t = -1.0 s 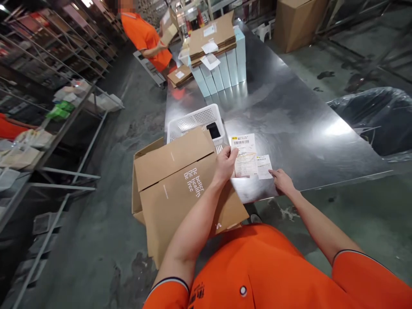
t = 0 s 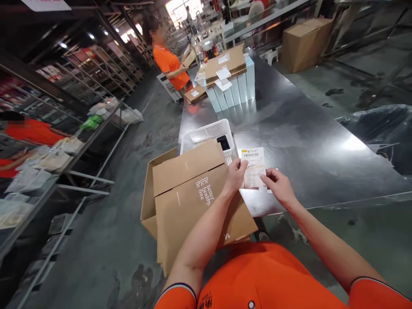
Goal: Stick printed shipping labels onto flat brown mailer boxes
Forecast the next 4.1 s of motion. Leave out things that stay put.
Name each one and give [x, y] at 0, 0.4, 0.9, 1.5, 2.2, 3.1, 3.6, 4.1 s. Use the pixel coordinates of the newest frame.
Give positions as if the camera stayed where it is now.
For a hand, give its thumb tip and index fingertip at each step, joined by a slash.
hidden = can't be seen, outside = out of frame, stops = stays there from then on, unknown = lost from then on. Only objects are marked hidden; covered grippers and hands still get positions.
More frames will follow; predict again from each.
strip of shipping labels: [253, 167] [249, 168] [250, 169] [250, 168] [249, 170] [245, 163] [216, 170] [161, 218]
white paper slip: hidden [278, 159] [275, 178] stops
right hand: [261, 175]/[264, 178] [277, 172]/[279, 175] [273, 181]/[279, 174] [257, 173]/[258, 176] [257, 165]/[256, 165] unknown

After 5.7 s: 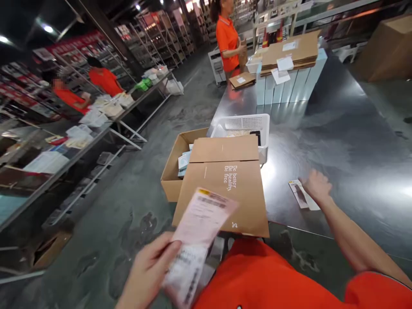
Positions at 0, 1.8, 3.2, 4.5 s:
strip of shipping labels: [195, 240] [214, 189] [209, 186] [210, 184]
black and white pen: [301, 193] hidden [222, 189] [226, 188]
left hand: [191, 239]/[191, 246] [212, 198]/[208, 190] [204, 198]/[205, 192] [211, 198]/[204, 190]

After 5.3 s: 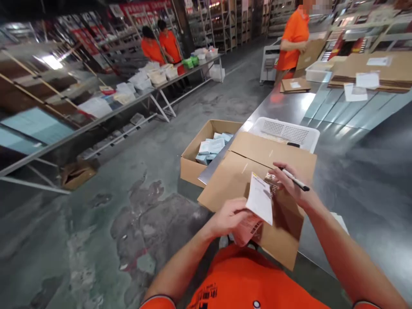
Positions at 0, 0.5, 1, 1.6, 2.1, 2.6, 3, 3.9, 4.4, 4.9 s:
strip of shipping labels: [257, 209] [281, 226] [263, 228] [270, 229] [257, 218] [256, 235] [226, 240] [198, 225] [224, 247] [282, 260]
torn label stub: hidden hidden [309, 203] [301, 213] stops
black and white pen: [293, 178] [335, 197] [316, 199] [313, 202] stops
flat brown mailer box with slogan: [263, 189] [263, 189] [263, 189] [263, 189] [263, 189] [263, 189] [263, 189] [263, 189] [271, 194] outside
printed shipping label: hidden hidden hidden hidden hidden hidden [251, 206] [257, 189] [295, 204] [401, 207]
left hand: [252, 212]/[260, 215] [279, 217]/[261, 229] [264, 200]/[258, 211] [266, 199]/[252, 213] [256, 245]/[245, 251] [248, 238]/[255, 236] [218, 230]/[244, 210] [196, 215]/[207, 201] [224, 241]/[236, 232] [289, 244]/[269, 235]
right hand: [273, 169]/[270, 166] [301, 187]/[300, 193] [312, 195]/[310, 194] [297, 203]/[289, 195] [256, 236]/[253, 238] unknown

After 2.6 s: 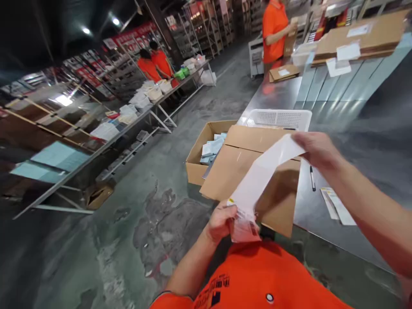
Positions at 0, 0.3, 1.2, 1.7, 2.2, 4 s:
strip of shipping labels: [248, 206] [221, 213] [200, 211] [223, 222] [276, 225] [205, 208]
flat brown mailer box with slogan: [256, 173] [256, 173] [256, 173] [268, 176] outside [337, 158]
printed shipping label: hidden [243, 184] [253, 174] [293, 182] [397, 165] [331, 158]
left hand: [238, 207]/[249, 209] [211, 203]/[237, 188] [197, 201]/[207, 190] [221, 216]/[234, 210] [278, 209]/[263, 208] [205, 209]/[208, 212]

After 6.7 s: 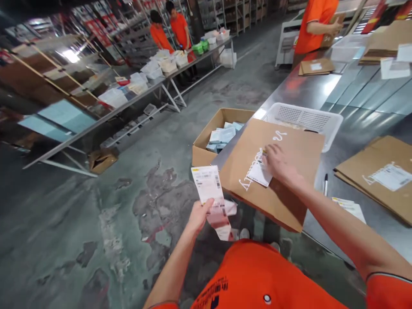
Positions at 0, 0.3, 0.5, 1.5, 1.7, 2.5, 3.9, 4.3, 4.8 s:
strip of shipping labels: [212, 197] [214, 187] [217, 184] [275, 223] [285, 234] [294, 256] [297, 264] [300, 262] [276, 243]
white paper slip: [350, 209] [350, 209] [350, 209] [350, 209] [350, 209] [350, 209] [371, 231] stops
flat brown mailer box with logo: [273, 170] [275, 170] [261, 174] [366, 179] [387, 180] stops
printed shipping label: [261, 172] [261, 171] [249, 171] [358, 180] [393, 183] stops
left hand: [216, 201]/[218, 202] [216, 188]/[216, 188] [218, 190]/[218, 190] [287, 238]/[272, 243] [300, 247]/[280, 252] [291, 244]/[277, 237] [297, 252]/[287, 257] [293, 254]/[281, 258] [268, 234]/[257, 242]
right hand: [260, 160]/[264, 149] [254, 199]/[251, 183] [311, 194]/[316, 185] unknown

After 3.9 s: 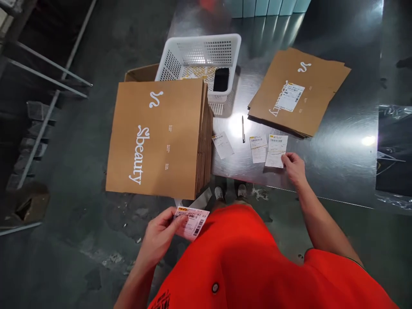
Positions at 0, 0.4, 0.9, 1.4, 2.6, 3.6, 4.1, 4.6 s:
strip of shipping labels: [191, 222] [179, 226] [158, 220] [144, 211] [160, 209] [141, 211] [129, 189] [164, 196]
white paper slip: [276, 150] [267, 151] stops
flat brown mailer box with logo: [156, 137] [156, 137] [156, 137] [156, 137] [312, 89] [178, 104] [178, 104] hidden
flat brown mailer box with logo: hidden hidden hidden hidden [161, 143] [161, 143] [168, 139] [307, 76]
printed shipping label: hidden hidden hidden [153, 145] [298, 88] [246, 93] [246, 93] hidden
printed shipping label: hidden hidden hidden hidden hidden [156, 146] [169, 138] [295, 79]
left hand: [186, 214]/[186, 219] [176, 221]/[173, 226] [152, 214]/[147, 226] [131, 215]/[139, 221] [153, 220]/[172, 213] [136, 212]/[142, 215] [127, 199]/[142, 193] [158, 205]/[175, 206]
right hand: [281, 155]/[282, 156] [167, 226]/[168, 217] [154, 199]/[157, 203] [145, 125]/[142, 104] [247, 107]/[254, 92] [152, 126]/[158, 110] [191, 147]/[200, 130] [317, 97]/[338, 94]

